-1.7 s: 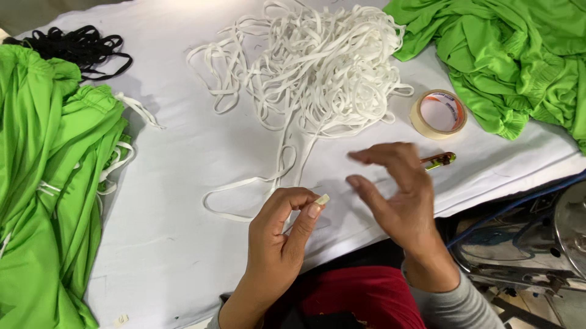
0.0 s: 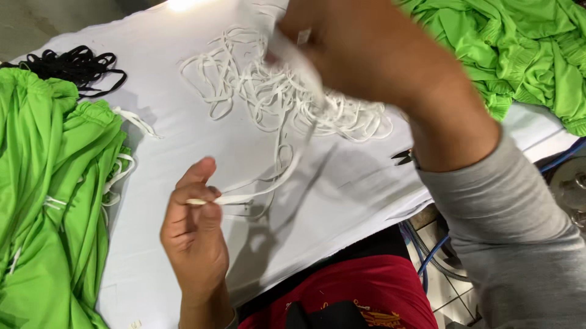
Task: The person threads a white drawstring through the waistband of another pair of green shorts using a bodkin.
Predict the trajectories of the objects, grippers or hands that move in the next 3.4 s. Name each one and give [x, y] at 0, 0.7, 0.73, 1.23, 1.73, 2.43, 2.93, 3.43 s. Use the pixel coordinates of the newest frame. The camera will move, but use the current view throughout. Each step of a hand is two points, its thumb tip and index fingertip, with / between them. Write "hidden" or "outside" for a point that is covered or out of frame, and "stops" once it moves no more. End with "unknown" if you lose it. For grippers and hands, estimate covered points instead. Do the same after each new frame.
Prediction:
white drawstring: [284, 174] [357, 254] [358, 255] [261, 197] [389, 186] [402, 220] [440, 222] [554, 188]
bodkin with taped tip: [203, 202] hidden hidden hidden [281, 194] [377, 201] [447, 206] outside
left hand: [209, 208]/[210, 207] [334, 249]/[344, 239] [341, 252]/[351, 242] unknown

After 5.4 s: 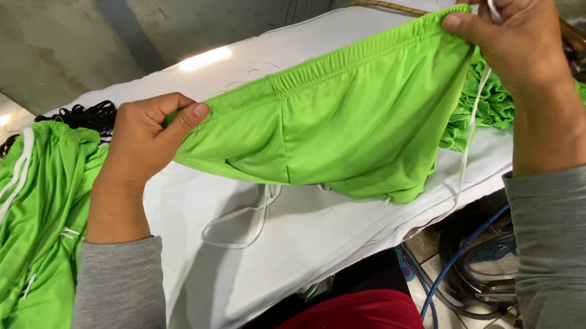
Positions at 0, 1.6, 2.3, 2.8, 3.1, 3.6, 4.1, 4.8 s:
white drawstring: [471, 133] hidden [379, 204] [351, 198] [341, 202] [344, 203] [358, 207] [320, 206]
bodkin with taped tip: hidden hidden [257, 169] [253, 164] [256, 186] [254, 181] [261, 191] hidden
green shorts: [339, 123] [232, 156] [254, 188] stops
left hand: [205, 112]/[203, 126] [123, 150]/[124, 137] [237, 188]/[235, 184] [239, 188]/[239, 185] [237, 187]/[237, 181] [238, 185]/[241, 176] [246, 194]/[249, 183] [261, 210]/[260, 204]

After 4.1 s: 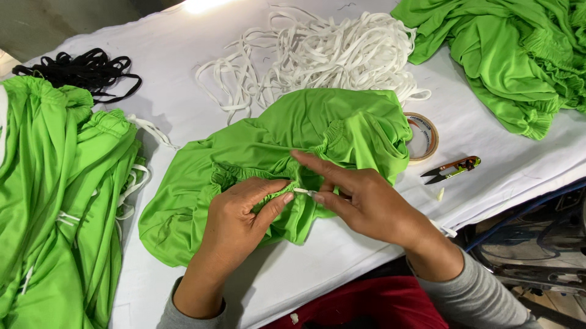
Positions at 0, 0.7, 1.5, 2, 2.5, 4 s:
white drawstring: [443, 229] [384, 218] [332, 208] [349, 221] [365, 205] [367, 212]
left hand: [288, 196]/[290, 180] [305, 217]/[301, 206] [302, 219]/[297, 208] [327, 242]/[313, 226] [302, 226]/[291, 215] [297, 228]/[294, 213]
right hand: [319, 196]/[298, 159] [313, 215]/[325, 209] [351, 213]/[345, 209] [340, 231]/[327, 217] [361, 214]/[361, 213] [358, 221]/[363, 225]

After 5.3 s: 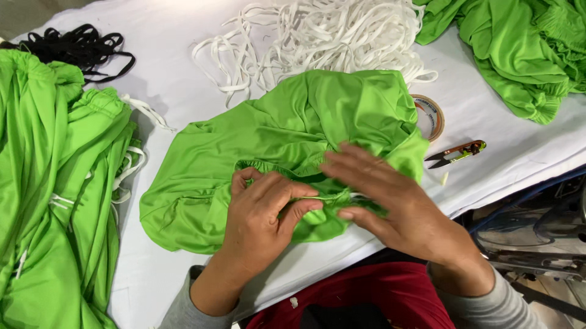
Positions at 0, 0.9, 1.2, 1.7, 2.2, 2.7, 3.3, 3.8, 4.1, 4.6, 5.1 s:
white drawstring: [359, 195] [368, 214] [399, 186] hidden hidden hidden hidden hidden hidden hidden hidden
green shorts: [288, 155] [299, 157] [313, 152] [314, 156] [315, 157] [315, 156] [309, 173] [317, 186] [313, 188] [322, 182] [316, 185]
left hand: [317, 203]/[309, 201] [305, 216]/[297, 211] [315, 204]/[302, 208] [302, 210]/[301, 200] [306, 213]/[303, 206] [305, 207]/[296, 198] [289, 258]/[279, 247] [313, 278]/[308, 267] [311, 289]/[300, 286] [334, 273]/[318, 262] [323, 277]/[311, 268]
right hand: [350, 218]/[334, 170] [346, 215]/[347, 197] [399, 178]/[402, 156] [372, 203]/[361, 189] [346, 210]/[337, 188] [353, 208]/[342, 175] [395, 204]/[388, 195] [371, 252]/[372, 240] [382, 245]/[371, 225] [380, 249]/[360, 232] [374, 260]/[366, 252]

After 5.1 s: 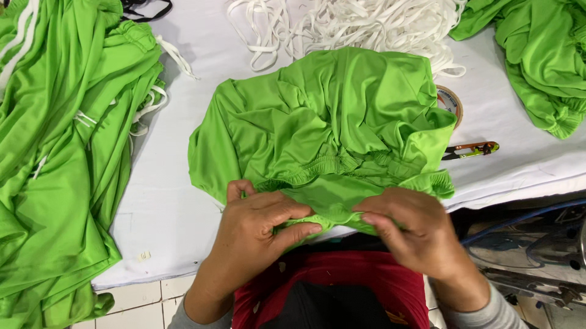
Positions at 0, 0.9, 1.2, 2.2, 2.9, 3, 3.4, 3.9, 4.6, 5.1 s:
green shorts: [325, 142] [325, 140] [328, 138] [332, 135] [327, 137] [323, 139] [324, 135] [329, 139] [345, 150] [312, 167]
left hand: [316, 228]/[306, 218] [306, 227]/[289, 210] [306, 218]/[298, 207] [303, 214]/[299, 211] [296, 224]/[274, 206] [298, 229]/[279, 207] [301, 212]/[286, 204] [281, 222]/[269, 224] [291, 249]/[262, 212] [270, 229]/[258, 173]
right hand: [367, 220]/[360, 213] [400, 201]/[390, 189] [386, 203]/[380, 197] [356, 209]/[352, 191] [377, 200]/[363, 189] [389, 204]/[373, 191] [375, 204]/[363, 196] [406, 189]/[396, 175] [494, 223]/[441, 201] [356, 194]/[347, 178]

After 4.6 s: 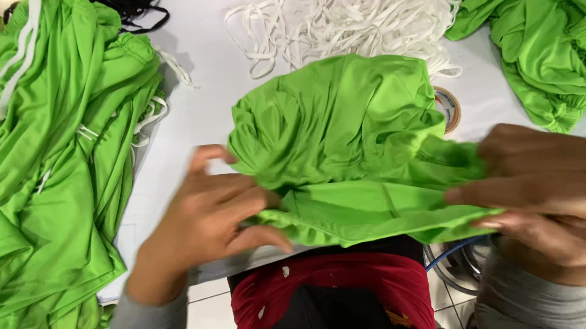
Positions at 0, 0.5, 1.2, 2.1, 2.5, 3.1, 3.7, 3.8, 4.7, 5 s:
green shorts: [348, 155] [315, 172] [309, 172] [311, 164] [312, 167] [321, 167] [320, 164] [320, 164] [328, 163] [337, 170]
left hand: [298, 257]/[267, 220] [275, 236]/[261, 180] [286, 222]/[281, 212] [282, 216]/[275, 218] [298, 227]/[283, 220] [276, 227]/[259, 232] [296, 234]/[279, 222] [301, 227]/[287, 219] [310, 221]/[298, 224] [314, 244]/[291, 229]
right hand: [500, 224]/[446, 203] [360, 198]/[351, 183] [367, 209]/[357, 194] [362, 195]/[351, 145] [386, 206]/[373, 195] [431, 171]/[406, 162] [388, 208]/[374, 197] [393, 206]/[378, 193] [361, 223]/[354, 178] [414, 223]/[403, 215]

